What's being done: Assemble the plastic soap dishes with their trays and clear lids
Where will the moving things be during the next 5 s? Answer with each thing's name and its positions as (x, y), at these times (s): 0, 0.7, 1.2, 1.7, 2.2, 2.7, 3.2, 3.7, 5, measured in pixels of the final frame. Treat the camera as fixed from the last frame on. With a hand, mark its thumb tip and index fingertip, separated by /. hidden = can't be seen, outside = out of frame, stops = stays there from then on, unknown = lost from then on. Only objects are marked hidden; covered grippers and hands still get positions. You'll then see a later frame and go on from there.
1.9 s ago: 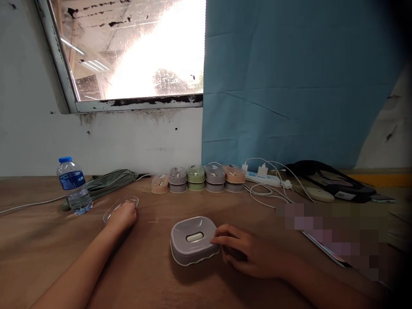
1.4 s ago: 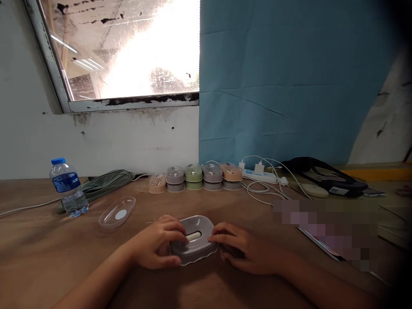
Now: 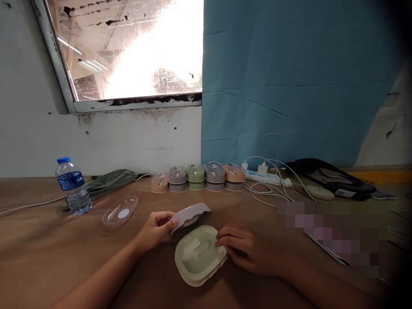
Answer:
clear plastic lid: (120, 213) (120, 213) (120, 213) (125, 212) (121, 207) (114, 207) (117, 205) stops
gray slotted soap dish: (190, 217) (137, 184) (140, 184) (136, 185) stops
cream soap dish tray: (201, 255) (202, 254) (201, 253) (204, 251) (203, 253) (203, 248) (203, 248) (204, 250) (157, 200)
pink slotted soap dish: (160, 185) (160, 185) (160, 185) (160, 185) (160, 185) (160, 185) (160, 184) (186, 216) (213, 227)
clear plastic lid: (160, 179) (160, 179) (160, 179) (160, 179) (160, 179) (160, 179) (160, 179) (186, 210) (213, 218)
left hand: (179, 221)/(184, 223) (140, 189)/(142, 186) (142, 190)/(141, 184) (124, 223)/(126, 214) (122, 216)/(121, 216) (139, 210)/(137, 200) (161, 196)/(161, 184) (178, 247)/(186, 221) (160, 208)/(159, 212)
right hand: (230, 250)/(218, 251) (232, 253)/(219, 254) (233, 253)/(219, 254) (234, 251)/(222, 253) (234, 251)/(223, 254) (233, 251)/(217, 245) (234, 251)/(217, 244) (233, 248)/(226, 245) (232, 245)/(221, 244)

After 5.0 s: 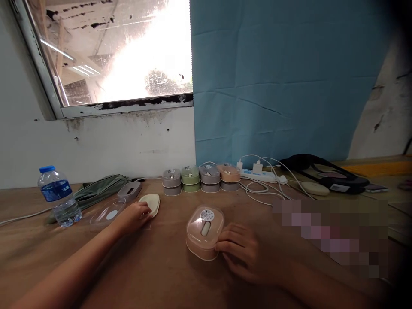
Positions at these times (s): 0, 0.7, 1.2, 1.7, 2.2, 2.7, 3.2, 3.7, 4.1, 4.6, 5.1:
cream soap dish tray: (149, 205) (150, 188) stops
pink slotted soap dish: (205, 233) (206, 231) (203, 231) (195, 236) (192, 238) (193, 242) (193, 241) (192, 242) (192, 241) (192, 241) (195, 233)
clear plastic lid: (205, 223) (205, 222) (203, 222) (195, 227) (188, 219) (167, 217) (130, 190) (109, 212) stops
cream soap dish tray: (205, 235) (206, 234) (203, 233) (196, 237) (193, 239) (195, 242) (195, 242) (195, 242) (195, 241) (194, 241) (197, 236)
left hand: (152, 214)/(152, 218) (150, 196)/(153, 190) (187, 269)/(206, 241) (187, 256)/(190, 232) (177, 239)/(171, 224) (155, 219)/(157, 218) (127, 206)/(131, 204) (110, 220)/(111, 220) (110, 223)/(114, 220) (115, 217)/(115, 201) (202, 259)/(209, 245)
right hand: (226, 250)/(215, 250) (228, 250)/(214, 246) (232, 257)/(209, 237) (232, 272)/(202, 251) (231, 263)/(201, 249) (227, 257)/(204, 242) (223, 254)/(202, 239) (224, 254)/(203, 239) (224, 254)/(202, 239) (227, 255)/(204, 238) (228, 255)/(213, 246)

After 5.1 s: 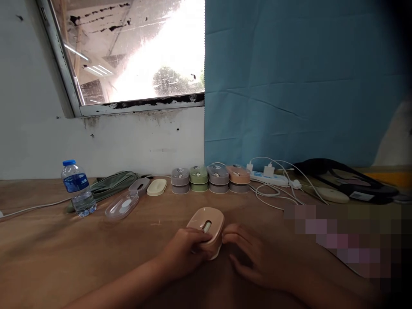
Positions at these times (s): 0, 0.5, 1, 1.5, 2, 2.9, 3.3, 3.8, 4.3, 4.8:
pink slotted soap dish: (206, 231) (211, 239) (143, 172) (141, 181) (141, 182) stops
cream soap dish tray: (207, 234) (215, 261) (214, 255) (215, 253) (215, 253) (216, 251) (172, 206) (159, 182) (161, 182) (155, 185)
left hand: (211, 257)/(218, 244) (212, 259)/(214, 247) (146, 180)/(145, 174) (143, 187)/(142, 182) (142, 188)/(142, 185) (216, 283)/(219, 266) (171, 223)/(172, 227) (159, 189)/(159, 192) (169, 185)/(166, 174) (183, 184)/(172, 173)
right hand: (238, 255)/(223, 245) (236, 256)/(229, 259) (233, 257)/(225, 261) (235, 257)/(227, 262) (235, 259)/(228, 263) (234, 253)/(226, 256) (235, 256)/(228, 260) stops

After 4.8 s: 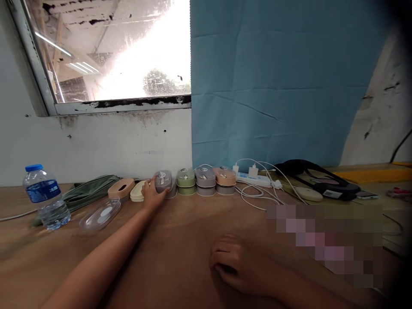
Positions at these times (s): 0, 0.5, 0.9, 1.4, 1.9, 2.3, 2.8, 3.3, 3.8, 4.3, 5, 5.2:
gray slotted soap dish: (164, 181) (186, 246) (188, 250) (191, 265) (191, 265) (191, 265) (191, 266) (190, 265) (188, 263) (183, 246) stops
clear plastic lid: (164, 176) (186, 237) (186, 241) (180, 234) (165, 225) (165, 228) (97, 208) (98, 213) stops
cream soap dish tray: hidden (186, 250) (187, 254) (190, 267) (191, 267) (191, 267) (191, 268) (191, 266) (189, 264) (185, 251) (185, 255) (185, 259)
left hand: (168, 188)/(157, 177) (175, 279)/(178, 230) (181, 272)/(177, 236) (166, 231)/(168, 238) (145, 212)/(143, 216) (155, 239)/(163, 239) (104, 212)/(109, 208) (106, 216)/(110, 212) (173, 283)/(183, 254) (172, 268)/(180, 250) (173, 268)/(180, 249) (172, 264)/(180, 249)
right hand: (222, 267)/(213, 272) (222, 259)/(206, 255) (219, 255)/(208, 254) (218, 269)/(208, 265) (219, 269)/(211, 267) (219, 270)/(212, 268) (220, 269)/(211, 267) (219, 267)/(210, 265) (220, 268)/(205, 260) (220, 260)/(205, 252) (221, 262)/(212, 264) (222, 262)/(213, 265)

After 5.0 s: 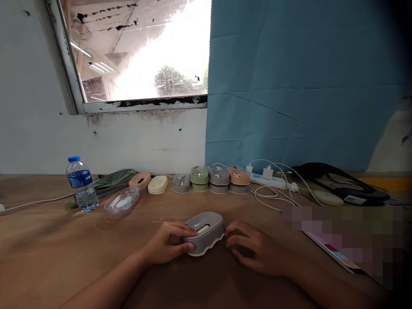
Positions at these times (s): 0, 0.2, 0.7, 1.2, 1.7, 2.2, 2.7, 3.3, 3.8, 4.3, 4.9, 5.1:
gray slotted soap dish: (203, 233) (203, 231) (194, 218) (175, 204) (141, 173) (140, 176) stops
cream soap dish tray: (205, 240) (205, 243) (205, 244) (205, 243) (207, 242) (207, 242) (208, 242) (201, 234) (161, 177) (165, 180) (158, 181) (158, 181)
gray soap dish with cream tray: (182, 184) (182, 184) (182, 184) (182, 184) (182, 184) (182, 184) (182, 184) (182, 184) (182, 184) (182, 184) (185, 211) (198, 230)
clear plastic lid: (182, 179) (182, 179) (182, 179) (182, 179) (182, 179) (182, 179) (182, 179) (182, 179) (182, 179) (182, 179) (185, 205) (198, 222)
left hand: (195, 249)/(200, 236) (194, 246)/(200, 235) (187, 226)/(190, 224) (176, 217)/(179, 209) (143, 178)/(143, 175) (141, 180)/(141, 178) (144, 178)/(142, 173) (192, 254)/(200, 254) (162, 181)/(163, 182) (168, 186)/(169, 179) (183, 228)/(185, 209) (189, 247)/(192, 228)
right hand: (237, 250)/(229, 251) (238, 250)/(230, 252) (238, 254)/(226, 255) (239, 255)/(227, 257) (240, 256)/(228, 257) (240, 255)/(228, 257) (241, 256)/(229, 258) (239, 251)/(226, 248) (238, 251)/(228, 253) (238, 251)/(229, 253) (237, 250)/(224, 247) (236, 247)/(221, 237)

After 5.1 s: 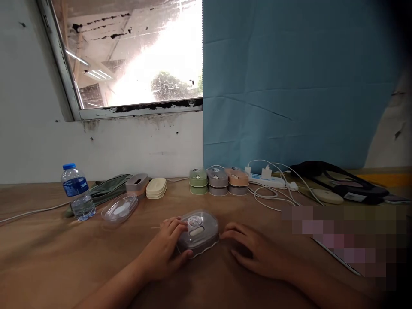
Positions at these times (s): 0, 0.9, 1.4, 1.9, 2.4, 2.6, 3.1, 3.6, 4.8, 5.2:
gray soap dish with cream tray: (197, 235) (208, 254) stops
clear plastic lid: (197, 227) (198, 229) (181, 223) (182, 223) (181, 222) (180, 221) (182, 220) (183, 220) (184, 219) (174, 204)
left hand: (189, 255)/(191, 234) (184, 236)/(183, 227) (167, 213)/(168, 211) (167, 215)/(168, 216) (167, 221)/(171, 220) (163, 222)/(172, 220) (165, 224)/(173, 220) (165, 230)/(175, 222) (172, 235)/(185, 229) (166, 218)/(173, 216)
right hand: (237, 252)/(221, 242) (237, 255)/(222, 251) (236, 256)/(225, 256) stops

